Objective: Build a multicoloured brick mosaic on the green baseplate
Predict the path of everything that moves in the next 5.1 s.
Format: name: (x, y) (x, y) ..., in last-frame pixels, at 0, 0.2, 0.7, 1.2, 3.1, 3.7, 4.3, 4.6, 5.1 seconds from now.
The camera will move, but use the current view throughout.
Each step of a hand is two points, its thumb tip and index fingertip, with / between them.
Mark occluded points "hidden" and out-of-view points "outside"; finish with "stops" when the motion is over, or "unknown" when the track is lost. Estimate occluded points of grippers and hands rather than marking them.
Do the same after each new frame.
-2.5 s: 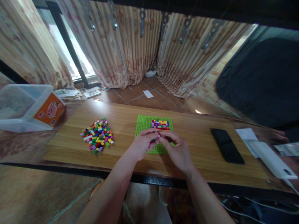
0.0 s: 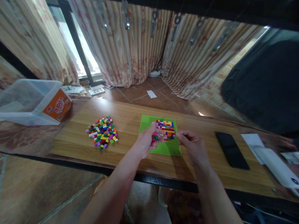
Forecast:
handful of small coloured bricks: (156, 138) (156, 140) (156, 144) hidden (156, 140) (156, 146) hidden hidden hidden
left hand: (156, 122)/(165, 133) (157, 122)/(165, 135) (161, 123)/(163, 138) (157, 131)/(158, 136) (160, 124)/(167, 136) (160, 122)/(164, 139) (166, 134)/(161, 138) (166, 134)/(161, 139) (162, 134)/(162, 140)
right hand: (174, 134)/(175, 136) (166, 136)/(163, 134) (160, 138)/(157, 139) (169, 132)/(167, 132) unknown

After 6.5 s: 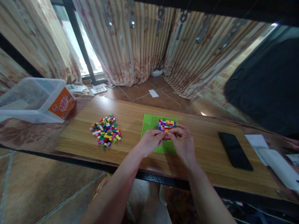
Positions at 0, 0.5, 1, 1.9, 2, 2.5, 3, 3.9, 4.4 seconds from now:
small pink brick: hidden hidden hidden (171, 128) (175, 128) (165, 131) (162, 129) hidden hidden
left hand: (166, 134)/(165, 141) (161, 127)/(165, 132) (146, 118)/(156, 118) (148, 123)/(153, 124) (151, 124)/(154, 126) (165, 131)/(164, 137) (161, 132)/(160, 140) stops
right hand: (169, 132)/(168, 133) (174, 131)/(173, 130) (159, 137)/(156, 134) (173, 129)/(171, 128) (176, 128)/(173, 127) (168, 132)/(164, 126) (164, 132)/(159, 127) (169, 131)/(169, 123) (169, 132)/(168, 123)

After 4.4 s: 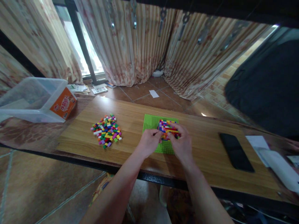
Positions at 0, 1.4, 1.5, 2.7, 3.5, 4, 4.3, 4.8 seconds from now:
left hand: (162, 132)/(162, 142) (155, 118)/(163, 129) (156, 118)/(163, 130) (166, 128)/(161, 137) (160, 131)/(157, 140) stops
right hand: (170, 132)/(169, 124) (165, 132)/(161, 128) (161, 134)/(156, 130) (164, 133)/(160, 131) (164, 134)/(162, 133) (165, 134)/(164, 131) (166, 132)/(165, 130) (166, 131)/(164, 131)

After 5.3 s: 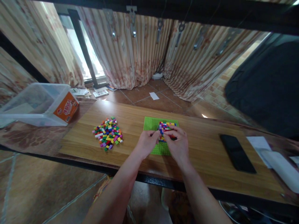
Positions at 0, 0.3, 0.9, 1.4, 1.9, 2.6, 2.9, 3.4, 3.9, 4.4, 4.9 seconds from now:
left hand: (160, 130)/(160, 140) (151, 118)/(162, 130) (158, 121)/(162, 134) (165, 130)/(162, 136) (162, 132)/(160, 136) (159, 135)/(161, 139) (159, 134)/(158, 140) (160, 135)/(158, 143) (160, 135)/(158, 144) (159, 136)/(158, 145) (157, 134)/(159, 139)
right hand: (166, 133)/(164, 134) (166, 133)/(163, 132) (159, 137)/(157, 137) (164, 134)/(162, 132) (165, 135)/(163, 133) (166, 134)/(162, 132) (162, 135)/(159, 134) (164, 135)/(161, 135) stops

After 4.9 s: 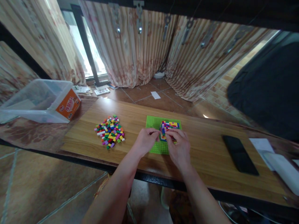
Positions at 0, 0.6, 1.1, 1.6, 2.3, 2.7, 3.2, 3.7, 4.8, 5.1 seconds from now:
small purple brick: hidden (163, 132) (169, 133) (163, 136) (164, 136) (164, 135) hidden hidden hidden hidden
left hand: (159, 134)/(162, 139) (165, 132)/(162, 137) (158, 132)/(160, 140) (160, 136)/(161, 143) (162, 135)/(162, 143) (162, 135)/(163, 141) (155, 121)/(160, 130) (161, 120)/(168, 136) (166, 136)/(168, 134) (162, 134)/(164, 135)
right hand: (168, 134)/(164, 135) (163, 137)/(162, 133) (171, 134)/(170, 134) (166, 136)/(165, 136) (166, 136)/(165, 139) (165, 137)/(163, 140) (175, 133)/(171, 133) (163, 141)/(157, 137) (168, 138)/(165, 138) (171, 137)/(169, 138)

